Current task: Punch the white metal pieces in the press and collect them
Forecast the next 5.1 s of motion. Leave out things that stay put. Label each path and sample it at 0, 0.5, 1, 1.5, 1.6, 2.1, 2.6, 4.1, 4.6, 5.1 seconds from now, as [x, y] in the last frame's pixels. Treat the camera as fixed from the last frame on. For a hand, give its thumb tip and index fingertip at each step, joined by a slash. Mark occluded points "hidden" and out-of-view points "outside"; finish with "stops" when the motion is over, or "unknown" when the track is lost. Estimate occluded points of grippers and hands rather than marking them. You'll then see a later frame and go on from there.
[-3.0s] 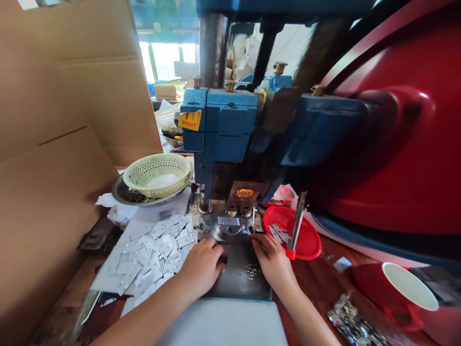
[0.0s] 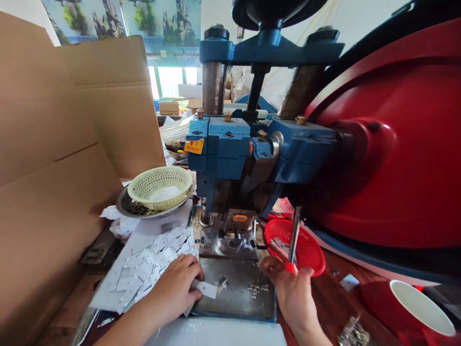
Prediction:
white rectangular metal plate: [206, 289] [218, 263] [222, 266] [219, 264] [217, 260] [219, 258] [230, 237] stops
small silver metal clip: hidden hidden hidden hidden hidden hidden hidden [221, 283] [219, 253] [227, 231]
left hand: [197, 292]/[203, 282] [214, 260]/[216, 261] [212, 260]/[216, 256] [209, 261]/[216, 252] [208, 260]/[214, 251] [214, 262]/[219, 254] [223, 236]/[226, 236] [219, 286]/[225, 283] [215, 254]/[218, 253] [224, 229]/[227, 229]
right hand: [308, 270]/[269, 249] [249, 229]/[249, 233] [257, 264]/[252, 266] [234, 234]/[231, 234] [238, 236]/[230, 232] [232, 258]/[227, 258] [239, 236]/[236, 235] [251, 257]/[247, 258] [232, 233]/[230, 234] [237, 244]/[233, 234]

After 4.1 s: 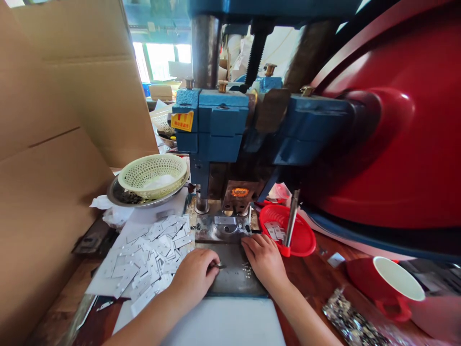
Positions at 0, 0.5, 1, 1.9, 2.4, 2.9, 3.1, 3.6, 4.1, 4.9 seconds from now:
small silver metal clip: [217, 266] [214, 239] [222, 218] hidden hidden hidden hidden hidden hidden hidden
left hand: [215, 269]/[220, 266] [211, 240]/[213, 239] [219, 216]/[223, 216] [218, 218]/[224, 215] [219, 216]/[224, 213] [198, 224]/[203, 219] [193, 225]/[199, 222] [191, 260]/[194, 252] [198, 251]/[200, 250] [217, 260]/[221, 259]
right hand: [245, 242]/[242, 243] [227, 220]/[226, 221] [232, 229]/[228, 221] [230, 228]/[226, 220] [232, 224]/[228, 220] unknown

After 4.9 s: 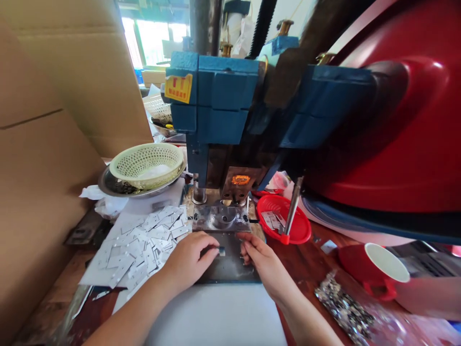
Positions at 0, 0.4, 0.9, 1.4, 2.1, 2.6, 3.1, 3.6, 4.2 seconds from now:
white rectangular metal plate: hidden hidden hidden hidden [165, 220] [169, 220] [207, 237] [215, 233] [225, 205]
left hand: [215, 249]/[219, 248] [212, 246]/[216, 245] [209, 244]/[214, 242] [202, 234]/[207, 233] [175, 214]/[179, 210] [176, 215]/[181, 208] [202, 238]/[210, 230] [211, 232]/[214, 224] [217, 207]/[221, 200]
right hand: [243, 241]/[236, 237] [232, 252]/[229, 255] [263, 264]/[258, 265] [257, 238]/[253, 240] [227, 224]/[222, 212] [197, 246]/[194, 248] [219, 229]/[220, 234] [224, 234]/[221, 230] [230, 207]/[228, 203]

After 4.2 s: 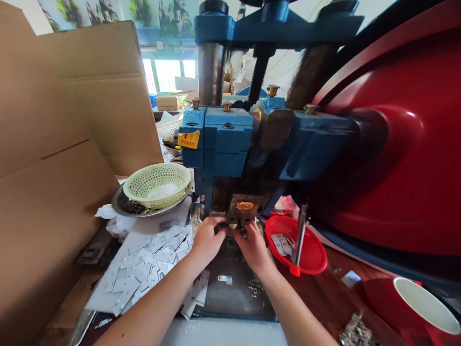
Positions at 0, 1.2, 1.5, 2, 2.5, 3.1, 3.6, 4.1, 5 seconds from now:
small silver metal clip: [225, 280] [218, 251] [216, 244] [218, 235] [219, 227] [226, 232] hidden hidden hidden
left hand: [223, 229]/[227, 222] [227, 282]/[237, 275] [216, 251]/[220, 243] [220, 230]/[223, 228] [214, 225]/[217, 223] [222, 228]/[225, 227] [217, 225]/[219, 221] [202, 221]/[204, 215] [209, 227]/[209, 220]
right hand: [236, 230]/[234, 226] [251, 257]/[247, 257] [239, 232]/[236, 233] [233, 245]/[231, 232] [232, 245]/[228, 234] [236, 242]/[231, 233] [257, 244]/[251, 237] [298, 263]/[281, 248] unknown

